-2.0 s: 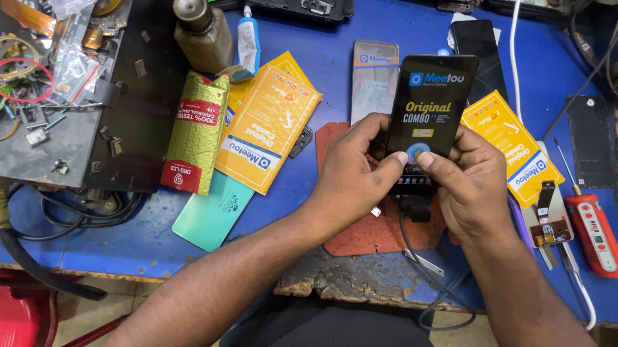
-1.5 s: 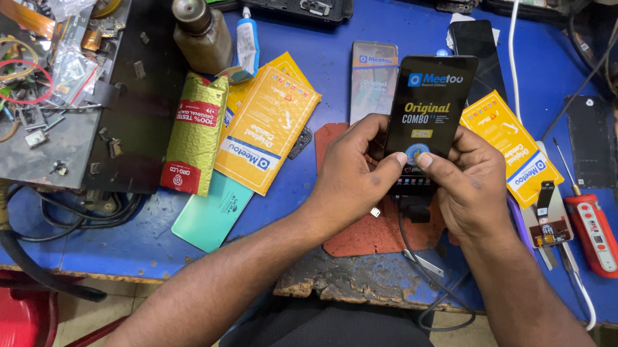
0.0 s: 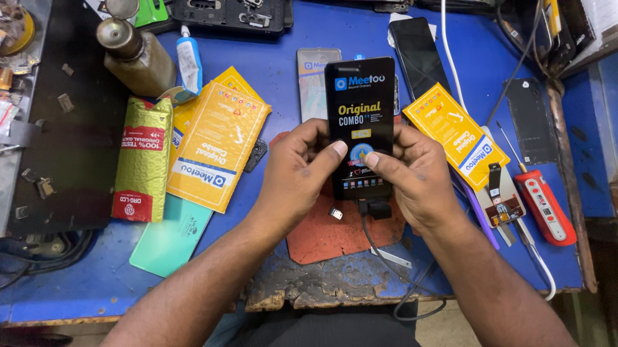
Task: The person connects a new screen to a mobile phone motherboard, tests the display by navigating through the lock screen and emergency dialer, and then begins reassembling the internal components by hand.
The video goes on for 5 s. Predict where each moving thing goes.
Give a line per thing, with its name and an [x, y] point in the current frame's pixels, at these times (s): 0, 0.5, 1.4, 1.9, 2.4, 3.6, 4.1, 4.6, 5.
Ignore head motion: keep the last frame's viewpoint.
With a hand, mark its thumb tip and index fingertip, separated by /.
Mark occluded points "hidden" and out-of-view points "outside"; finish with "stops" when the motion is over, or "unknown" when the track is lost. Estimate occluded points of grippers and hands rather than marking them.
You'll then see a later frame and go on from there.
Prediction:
smartphone with black Meetoo replacement screen: [361, 128] [358, 131] [356, 133] [355, 133] [352, 122] [345, 132] [347, 133] [345, 134] [347, 129]
left hand: [342, 146]/[339, 151] [340, 147]/[344, 147] [337, 145]/[344, 143] [335, 145]/[343, 142] [334, 142]/[339, 141] [353, 154]/[339, 102] [350, 153]/[340, 103] [350, 154]/[336, 102] [346, 149]/[338, 103]
right hand: [370, 156]/[365, 134] [371, 155]/[364, 135] [375, 152]/[362, 132] [375, 153]/[362, 130] [380, 147]/[358, 129] [354, 178]/[355, 119] [354, 178]/[353, 123] [356, 176]/[352, 125] [362, 168]/[358, 125]

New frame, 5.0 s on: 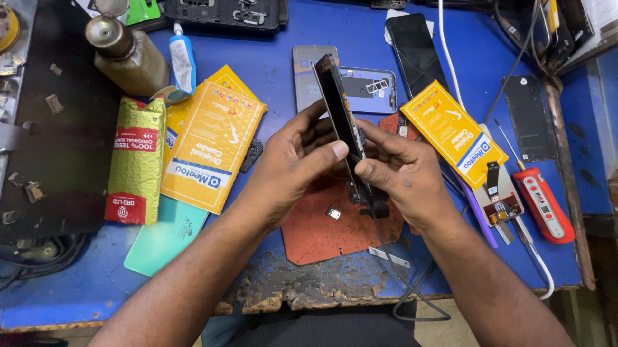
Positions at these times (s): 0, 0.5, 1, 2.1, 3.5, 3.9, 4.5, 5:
smartphone with black Meetoo replacement screen: [344, 127] [342, 125] [346, 124] [343, 129] [339, 128] [332, 125] stops
left hand: [342, 148]/[335, 100] [330, 146]/[343, 112] [333, 142]/[343, 109] [339, 150]/[338, 105] [326, 134]/[328, 117] [319, 130]/[322, 116] stops
right hand: [359, 167]/[355, 123] [366, 162]/[359, 118] [373, 153]/[354, 123] [357, 172]/[352, 122] [383, 151]/[340, 144] [357, 163]/[342, 140] [356, 164]/[345, 121] [357, 169]/[344, 131]

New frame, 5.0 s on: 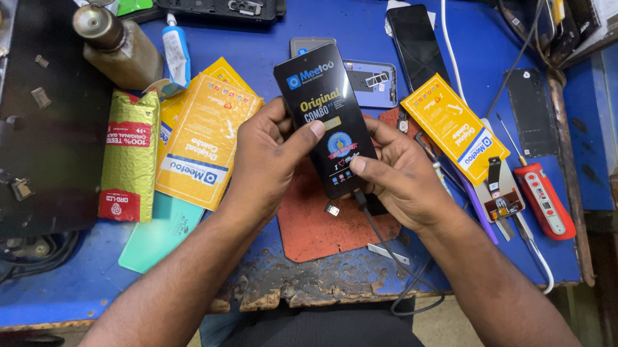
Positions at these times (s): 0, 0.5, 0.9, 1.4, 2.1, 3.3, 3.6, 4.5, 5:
smartphone with black Meetoo replacement screen: [326, 120] [340, 109] [306, 129] [306, 138] [326, 159] [301, 143] [281, 134] [284, 137] [287, 138]
left hand: [319, 126]/[320, 104] [327, 132]/[317, 98] [335, 152]/[330, 103] [324, 158]/[337, 107] [329, 176]/[343, 162] [312, 158]/[331, 104] [291, 145]/[307, 93] [291, 146]/[308, 98] [292, 146]/[310, 101]
right hand: [355, 163]/[343, 124] [356, 155]/[363, 108] [330, 197]/[345, 130] [360, 154]/[362, 132] [340, 178]/[329, 135] [354, 164]/[351, 143] [333, 199]/[335, 169] [330, 193]/[347, 163] [333, 193]/[341, 179]

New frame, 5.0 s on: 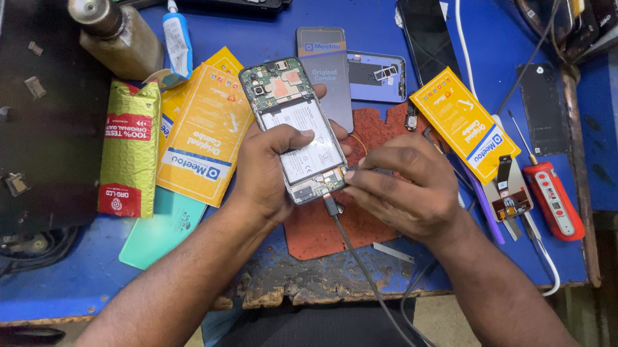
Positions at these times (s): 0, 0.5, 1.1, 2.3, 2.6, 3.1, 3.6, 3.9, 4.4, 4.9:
smartphone with black Meetoo replacement screen: [295, 130] [294, 129] [294, 132] [293, 131] [287, 128] [347, 106] [338, 106] [338, 112] [340, 120] [330, 125]
left hand: [300, 140]/[320, 90] [301, 138]/[319, 88] [301, 142]/[322, 91] [299, 139]/[322, 90] [301, 122]/[307, 85] [351, 147]/[308, 70] [333, 123]/[334, 99] [335, 126]/[336, 101] [316, 108]/[334, 109] [326, 115]/[329, 100]
right hand: [343, 190]/[352, 176] [343, 187]/[353, 172] [339, 189]/[345, 173] [336, 190]/[339, 175] [369, 185]/[333, 164] [363, 156]/[373, 120] [362, 162]/[357, 130] [363, 159]/[360, 128] [368, 156]/[359, 130] [355, 170]/[352, 141]

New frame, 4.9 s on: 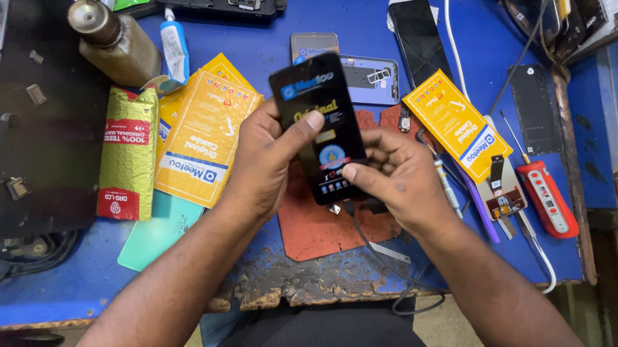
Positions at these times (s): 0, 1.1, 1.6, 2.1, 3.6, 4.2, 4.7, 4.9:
smartphone with black Meetoo replacement screen: [322, 127] [333, 159] stops
left hand: [317, 118]/[320, 104] [338, 153]/[341, 136] [338, 158]/[340, 138] [340, 155]/[344, 133] [335, 151]/[339, 129] [335, 151]/[341, 135] [337, 153]/[346, 134] [337, 153]/[346, 134]
right hand: [347, 171]/[344, 143] [372, 168]/[374, 167] [374, 169]/[378, 170] [374, 168]/[379, 165] [375, 162]/[377, 158] stops

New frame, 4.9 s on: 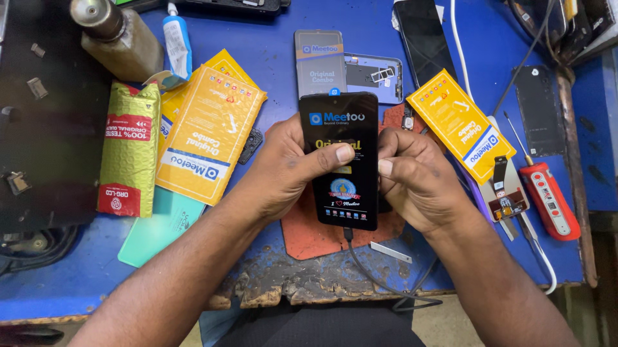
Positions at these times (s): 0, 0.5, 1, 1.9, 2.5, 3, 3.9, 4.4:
left hand: [347, 151]/[356, 132] [350, 150]/[357, 133] [349, 152]/[358, 131] [340, 156]/[345, 132] [346, 162]/[348, 138] [343, 160]/[346, 137] [340, 160]/[342, 132] [340, 161]/[342, 134]
right hand: [384, 163]/[387, 158] [385, 162]/[388, 161] [386, 162]/[389, 159] [381, 171]/[387, 170] [381, 173]/[386, 174] [381, 173]/[384, 174] [376, 174]/[381, 175] [376, 174]/[379, 175]

